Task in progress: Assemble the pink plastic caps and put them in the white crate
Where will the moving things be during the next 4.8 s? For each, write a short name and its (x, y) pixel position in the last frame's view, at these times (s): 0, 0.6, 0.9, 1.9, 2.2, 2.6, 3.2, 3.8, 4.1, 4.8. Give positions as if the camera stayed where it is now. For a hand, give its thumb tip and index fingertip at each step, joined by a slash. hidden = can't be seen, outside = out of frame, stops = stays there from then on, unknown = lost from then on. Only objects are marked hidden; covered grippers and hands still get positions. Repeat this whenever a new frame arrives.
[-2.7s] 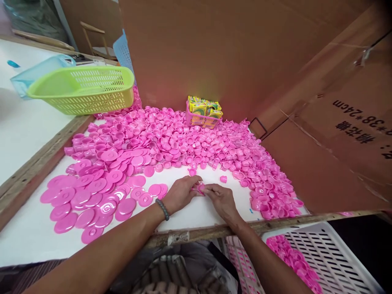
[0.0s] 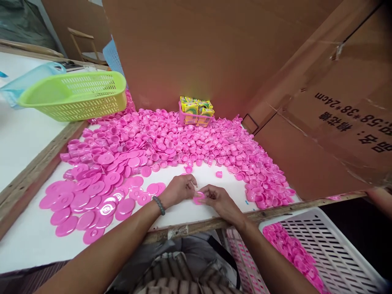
pink plastic cap: (219, 174) (219, 174) (214, 173) (196, 186) (196, 186) (198, 189) (197, 189) (198, 194) (198, 194) (199, 189)
left hand: (199, 193)/(196, 188) (192, 192)/(188, 187) (188, 184)/(190, 183) (195, 187)/(198, 173) (195, 189)/(199, 174) (200, 185)/(195, 181) (199, 186)/(193, 182) (202, 191)/(193, 185) (200, 189)/(193, 186) (198, 193)/(193, 187)
right hand: (198, 197)/(198, 195) (242, 186)/(242, 191) (215, 174)/(215, 178) (204, 187)/(201, 193) (203, 187)/(199, 190) (201, 189)/(197, 183) (196, 190)/(197, 186) (196, 195)/(197, 193) (198, 194)/(198, 192) (203, 192)/(201, 186)

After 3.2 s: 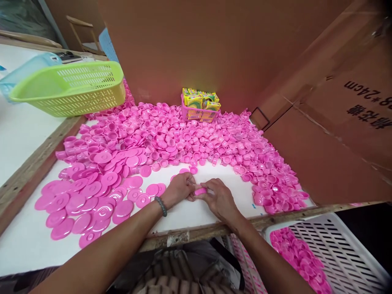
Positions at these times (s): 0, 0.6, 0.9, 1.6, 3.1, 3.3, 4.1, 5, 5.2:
pink plastic cap: (200, 192) (201, 198) (201, 197) (202, 193) (203, 193) (256, 208) hidden hidden hidden
pink plastic cap: (194, 170) (194, 170) (194, 170) (194, 170) (194, 170) (194, 170) (199, 171) (191, 182) (195, 182)
small pink plastic disc: (184, 171) (184, 171) (184, 171) (184, 171) (184, 171) (185, 173) (193, 181) (193, 183) hidden
left hand: (202, 189)/(196, 184) (205, 194)/(196, 187) (203, 192)/(196, 188) (201, 196)/(196, 189) (204, 190)/(196, 190) (189, 177)/(184, 174) (195, 186)/(194, 169) (194, 184)/(195, 168) (196, 184)/(196, 178)
right hand: (199, 193)/(200, 188) (198, 199)/(200, 196) (200, 198)/(201, 195) (206, 196)/(204, 188) (199, 196)/(201, 188) (249, 211)/(255, 200) (200, 172)/(198, 176) (198, 184)/(191, 185) (199, 180)/(196, 182)

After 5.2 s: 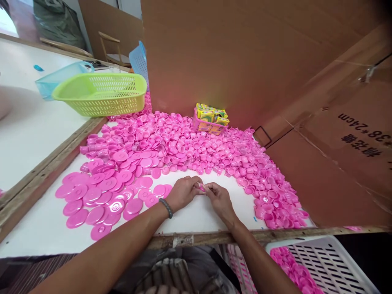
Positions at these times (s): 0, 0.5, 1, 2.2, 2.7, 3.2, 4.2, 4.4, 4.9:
pink plastic cap: (202, 188) (201, 191) (201, 191) (204, 195) (205, 198) (205, 194) hidden hidden hidden
small pink plastic disc: hidden (190, 201) (190, 201) (190, 201) (190, 201) (190, 201) (184, 198) (190, 199) (207, 193)
left hand: (203, 191)/(202, 185) (205, 186)/(198, 183) (205, 186)/(195, 182) (206, 198)/(199, 191) (207, 197)/(199, 192) (208, 193)/(200, 193) (187, 199)/(184, 189) (190, 202)/(187, 195) (207, 202)/(205, 189)
right hand: (205, 187)/(202, 189) (200, 194)/(198, 184) (200, 194)/(200, 188) (204, 198)/(204, 196) (203, 200)/(204, 197) (207, 197)/(204, 195) unknown

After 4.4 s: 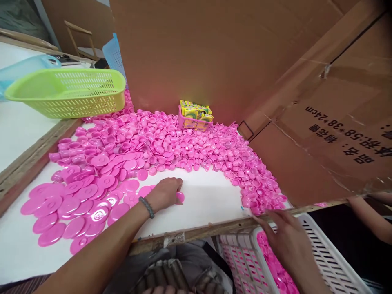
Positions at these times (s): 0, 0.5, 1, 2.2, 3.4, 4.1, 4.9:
small pink plastic disc: (179, 197) (196, 189) (196, 191) hidden hidden hidden hidden
left hand: (180, 200)/(176, 194) (196, 198)/(194, 185) (197, 193)/(196, 184) (196, 185)/(188, 182) (195, 191)/(190, 186) (193, 195)/(191, 192) (196, 198)/(190, 194)
right hand: (261, 217)/(263, 211) (207, 165)/(210, 169) (202, 188)/(197, 189) (194, 194)/(192, 184) (192, 199)/(190, 189) (192, 200)/(193, 192) (196, 199)/(195, 190)

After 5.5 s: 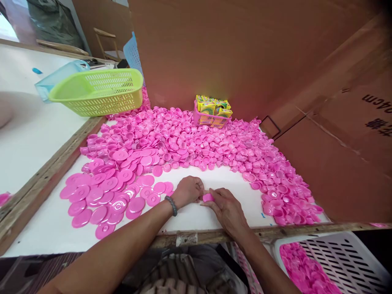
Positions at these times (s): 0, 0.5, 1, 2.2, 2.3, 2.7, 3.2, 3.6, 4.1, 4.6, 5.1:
pink plastic cap: hidden hidden hidden (219, 187) (217, 184) (202, 182) (201, 183) (205, 188) (204, 188) (206, 191) (207, 193)
small pink plastic disc: hidden hidden (187, 187) (204, 184) (204, 184) (201, 184) (201, 185) hidden hidden hidden hidden
left hand: (207, 192)/(203, 192) (199, 192)/(193, 190) (187, 191)/(183, 183) (195, 180)/(195, 180) (197, 187)/(197, 179) (202, 185)/(204, 176) (201, 186)/(203, 177) (208, 187)/(202, 185) (208, 187)/(199, 183) (209, 190)/(202, 185) (208, 191)/(200, 186)
right hand: (207, 199)/(205, 192) (214, 204)/(214, 200) (339, 273)/(342, 267) (223, 190)/(221, 194) (220, 186)/(218, 192) (210, 183)/(207, 190) (210, 185)/(206, 189) (210, 191)/(206, 184) (207, 190)/(207, 193) (205, 193)/(207, 188) (204, 193)/(203, 190)

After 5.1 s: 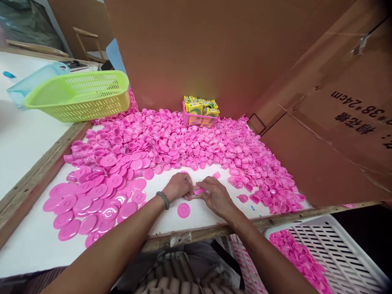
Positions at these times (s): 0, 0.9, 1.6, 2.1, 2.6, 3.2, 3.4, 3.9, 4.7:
pink plastic cap: (199, 191) (199, 194) (203, 190) (200, 191) (200, 189) (201, 191) (210, 197) hidden hidden
pink plastic cap: (217, 175) (217, 175) (217, 175) (217, 175) (217, 175) (217, 175) (217, 175) (217, 175) (201, 182)
small pink plastic disc: hidden (183, 174) (183, 174) (183, 174) (183, 174) (183, 174) (187, 176) (196, 182) (199, 185)
left hand: (200, 189)/(192, 185) (202, 189)/(197, 185) (202, 188)/(198, 184) (200, 187)/(197, 184) (202, 186)/(200, 182) (203, 187)/(204, 188) (196, 182)/(194, 181) (196, 186)/(195, 179) (202, 187)/(201, 177)
right hand: (196, 192)/(195, 189) (200, 195)/(200, 191) (200, 192)/(200, 185) (201, 192)/(199, 188) (202, 192)/(200, 190) (200, 194)/(200, 185) (209, 199)/(211, 191) unknown

